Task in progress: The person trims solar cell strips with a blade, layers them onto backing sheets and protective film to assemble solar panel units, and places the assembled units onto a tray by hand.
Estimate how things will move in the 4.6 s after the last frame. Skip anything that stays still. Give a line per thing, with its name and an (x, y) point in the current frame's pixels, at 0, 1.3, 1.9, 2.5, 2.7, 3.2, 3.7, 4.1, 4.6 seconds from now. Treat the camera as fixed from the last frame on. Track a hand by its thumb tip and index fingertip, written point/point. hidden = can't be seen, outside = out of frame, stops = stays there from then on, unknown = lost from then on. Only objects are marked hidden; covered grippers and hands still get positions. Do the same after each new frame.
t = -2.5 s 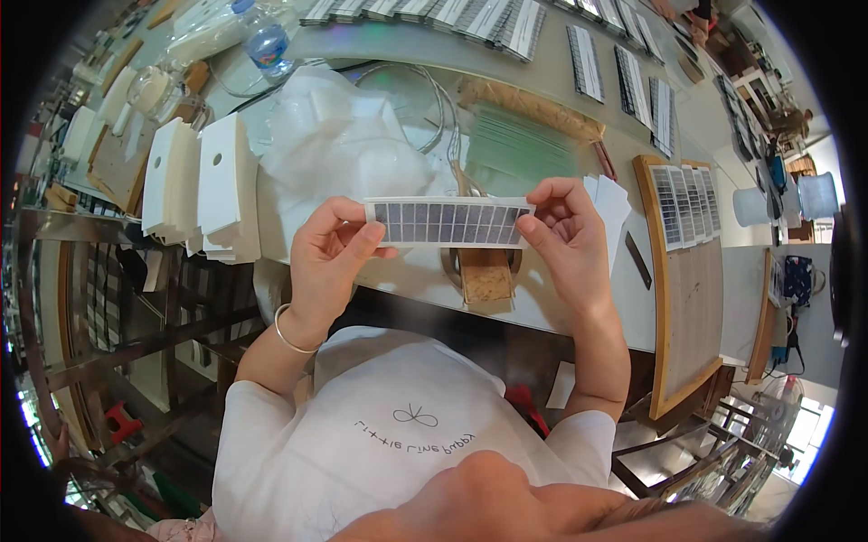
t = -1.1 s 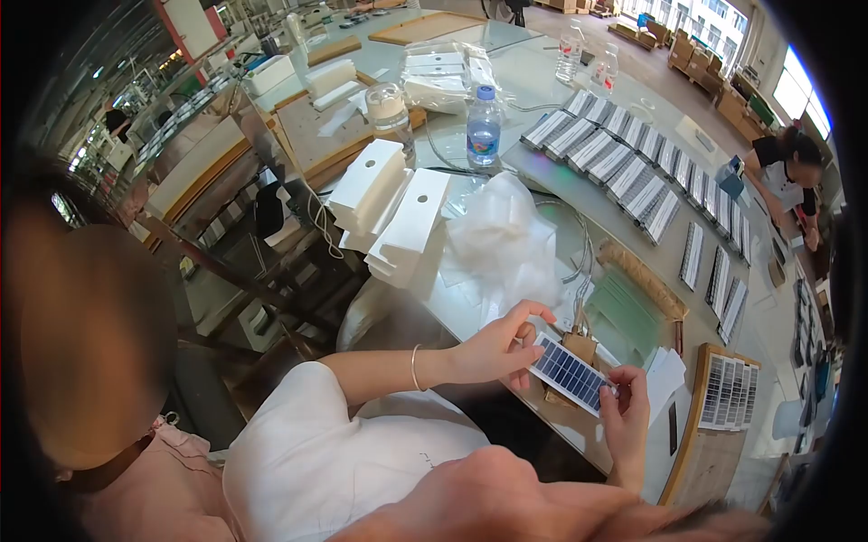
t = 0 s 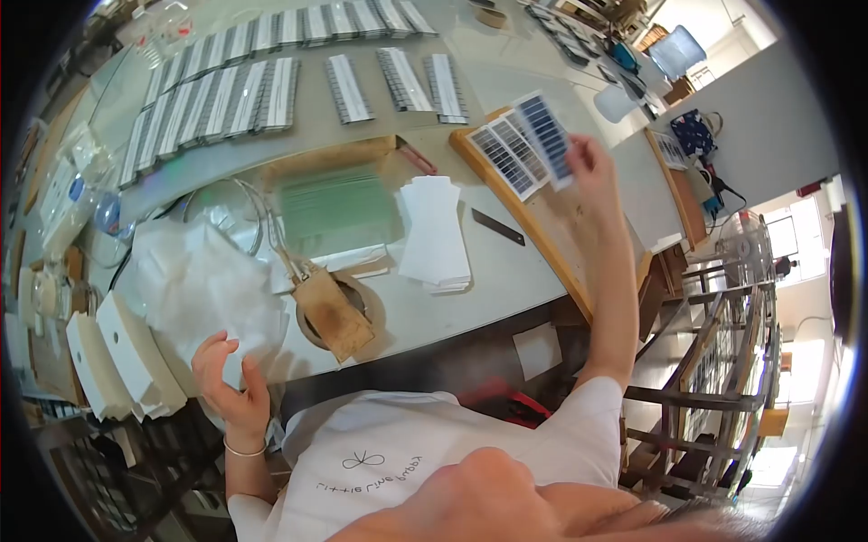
right hand: (565, 154)/(561, 142) (315, 225)/(284, 222) (316, 209)/(291, 195) (319, 224)/(293, 199) (319, 234)/(293, 201) (329, 231)/(287, 211) (331, 236)/(288, 213) (324, 233)/(283, 230) (352, 192)/(316, 152)

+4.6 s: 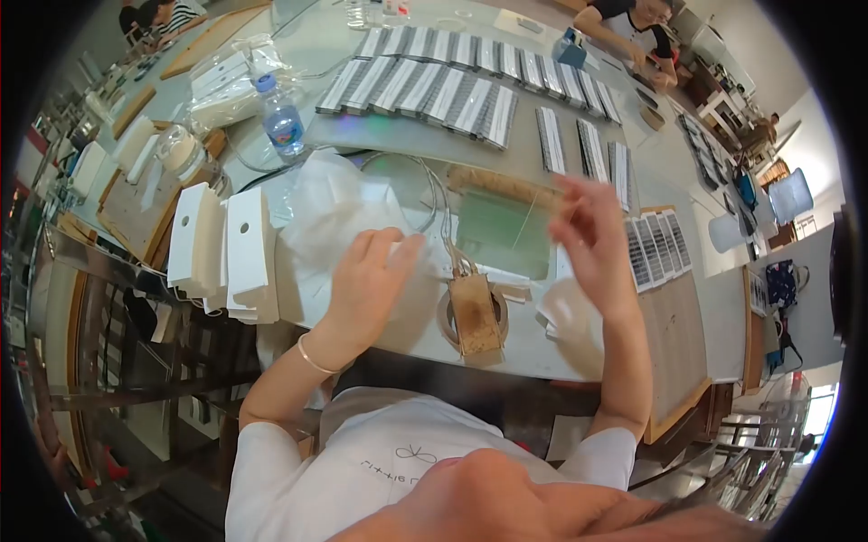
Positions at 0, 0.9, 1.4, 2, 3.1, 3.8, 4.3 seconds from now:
solar cell strip: (551, 140) (551, 140) (551, 140) (551, 140) (551, 140) (579, 143) (484, 316)
translucent film sheet: hidden (329, 228) (478, 321) (483, 308) (482, 322) stops
clear glass plate: (537, 224) (370, 245) (477, 321) (482, 309) (481, 321) (481, 321) hidden
left hand: (401, 269)/(414, 243) (303, 205)/(294, 183) (457, 370)/(453, 339) (461, 365)/(479, 359) (440, 364)/(459, 356) (429, 371)/(450, 372) (452, 371)/(471, 371)
right hand: (556, 228)/(552, 186) (384, 292)/(361, 193) (494, 294)/(490, 274) (498, 266)/(498, 259) (546, 125)/(551, 105) (593, 103)/(589, 89) (488, 277)/(488, 263)

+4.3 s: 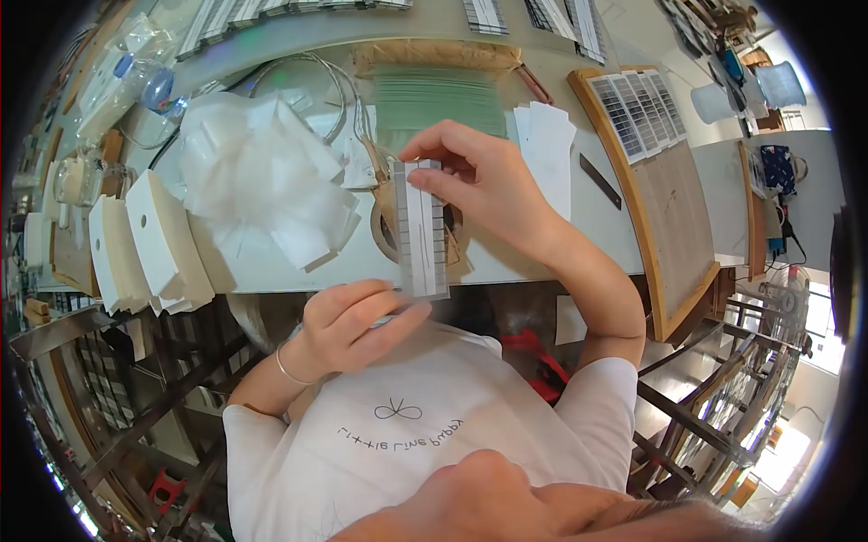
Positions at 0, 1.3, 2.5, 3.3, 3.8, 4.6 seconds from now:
solar cell strip: (422, 230) (421, 227) hidden hidden (373, 206) (369, 209)
white backing sheet with hole: (548, 156) (539, 163) (419, 230) (404, 255) (376, 230) (372, 231)
left hand: (402, 307)/(421, 307) (405, 294)/(422, 292) (399, 302)/(411, 303) (349, 307)/(363, 296) (304, 231)/(306, 220) (305, 236)/(302, 224)
right hand: (416, 177)/(413, 157) (561, 134)/(564, 108) (436, 188)/(419, 175) (452, 195)/(434, 185) (438, 194)/(452, 156) (437, 186)/(453, 154)

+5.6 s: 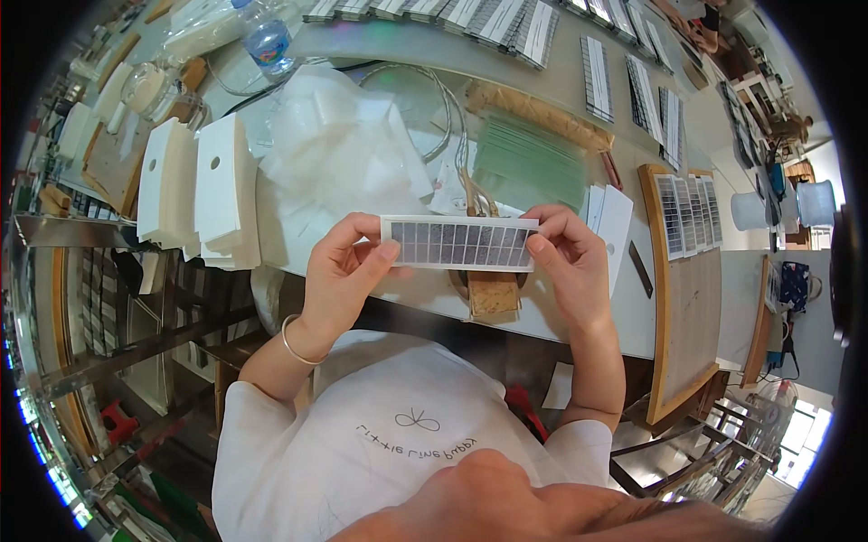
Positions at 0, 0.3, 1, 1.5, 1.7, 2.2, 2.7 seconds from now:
solar cell strip: (460, 244) (459, 244) (489, 272) (485, 275) (479, 271) (485, 300) (722, 223)
white backing sheet with hole: (460, 267) (458, 268) (486, 294) (482, 297) (477, 293) (476, 317) (715, 222)
left hand: (390, 246)/(395, 234) (390, 242)/(391, 235) (430, 269)/(433, 254) (426, 266)/(422, 224) (421, 259)/(420, 234) (416, 280)/(417, 252) (447, 269)/(458, 242)
right hand: (527, 242)/(531, 239) (526, 245)/(530, 241) (546, 282)/(553, 266) (534, 286)/(538, 266) (531, 278)/(531, 261) (538, 320)/(539, 288) (728, 234)/(729, 227)

